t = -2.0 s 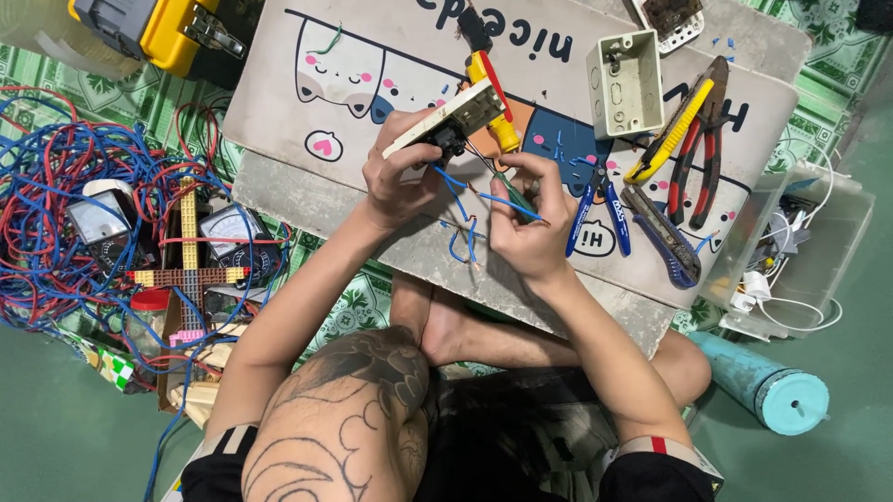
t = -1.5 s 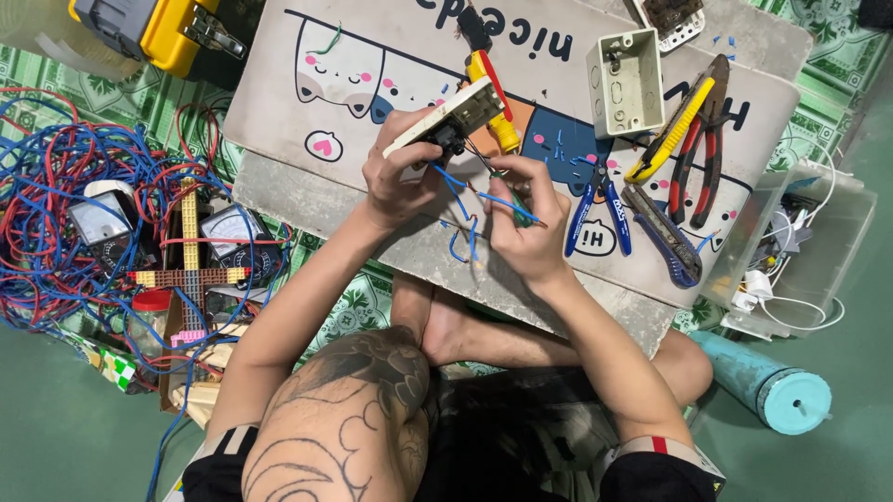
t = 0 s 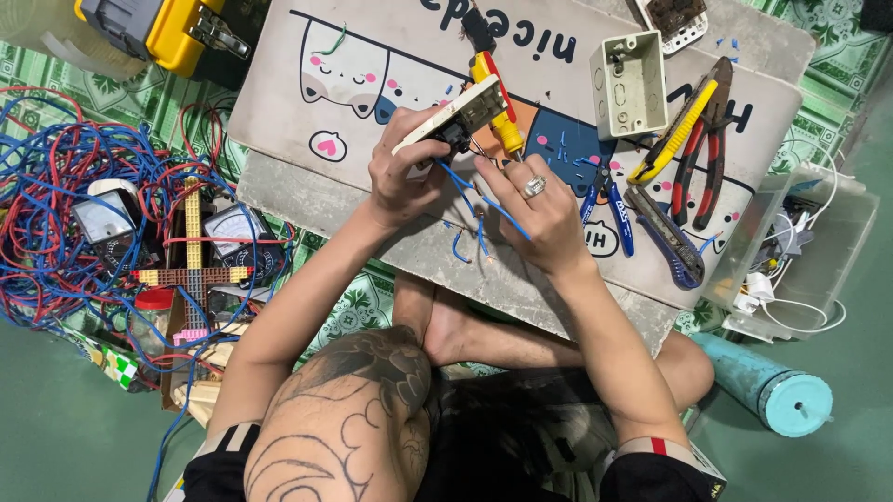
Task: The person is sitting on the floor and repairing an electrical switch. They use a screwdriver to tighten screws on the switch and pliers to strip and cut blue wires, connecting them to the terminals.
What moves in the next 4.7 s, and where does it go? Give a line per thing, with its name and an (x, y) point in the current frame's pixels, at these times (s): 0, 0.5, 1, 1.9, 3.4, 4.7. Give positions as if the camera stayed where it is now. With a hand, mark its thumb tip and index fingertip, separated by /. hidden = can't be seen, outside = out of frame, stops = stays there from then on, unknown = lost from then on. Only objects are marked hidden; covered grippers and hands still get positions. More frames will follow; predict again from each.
green-handled screwdriver: (494, 165) (514, 182) (519, 186) (514, 182) (516, 177) (525, 190)
right hand: (504, 178)/(474, 158) (505, 170)/(507, 136) (512, 169)/(523, 127) (501, 173)/(523, 132) (508, 166)/(539, 118) (517, 171)/(537, 130)

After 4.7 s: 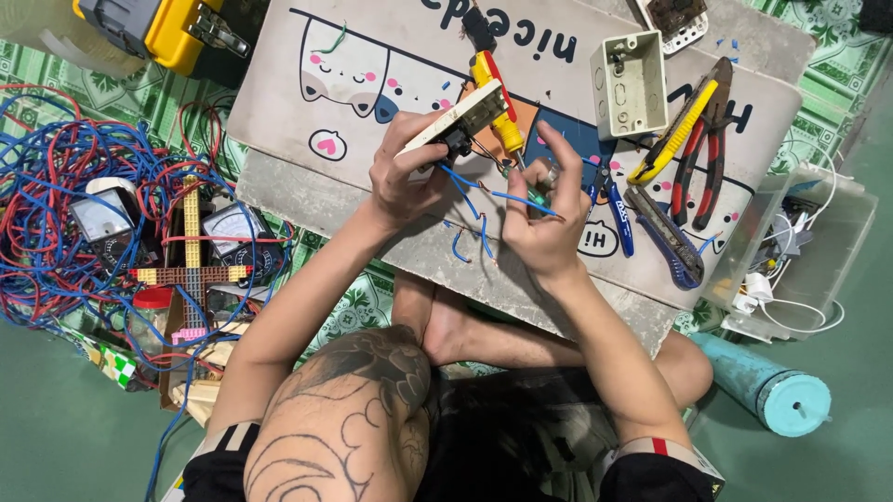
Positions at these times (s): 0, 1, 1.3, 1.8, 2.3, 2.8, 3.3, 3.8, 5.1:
white switch plate with blue wires: (453, 121) (453, 119) (451, 104) (456, 119) (484, 147) (486, 146) (471, 127) (470, 116) (479, 166)
green-handled screwdriver: (525, 190) (508, 183) (518, 167) (533, 142) (587, 92) stops
yellow and red screwdriver: (504, 123) (504, 123) (504, 123) (504, 123) (504, 123) (504, 123) (504, 123) (504, 123) (521, 108)
left hand: (454, 146)/(449, 151) (447, 146)/(440, 150) (444, 148)/(432, 138) (456, 142)/(441, 92) (467, 177)/(468, 122) (470, 172)/(473, 118) (464, 160)/(461, 108) (470, 147)/(450, 99) (472, 176)/(481, 138)
right hand: (517, 171)/(537, 129) (497, 178)/(512, 141) (511, 178)/(480, 161) (518, 152)/(524, 129) (495, 170)/(500, 138) (489, 176)/(509, 134) (513, 168)/(519, 135) (516, 155)/(526, 126) (538, 157)/(538, 116)

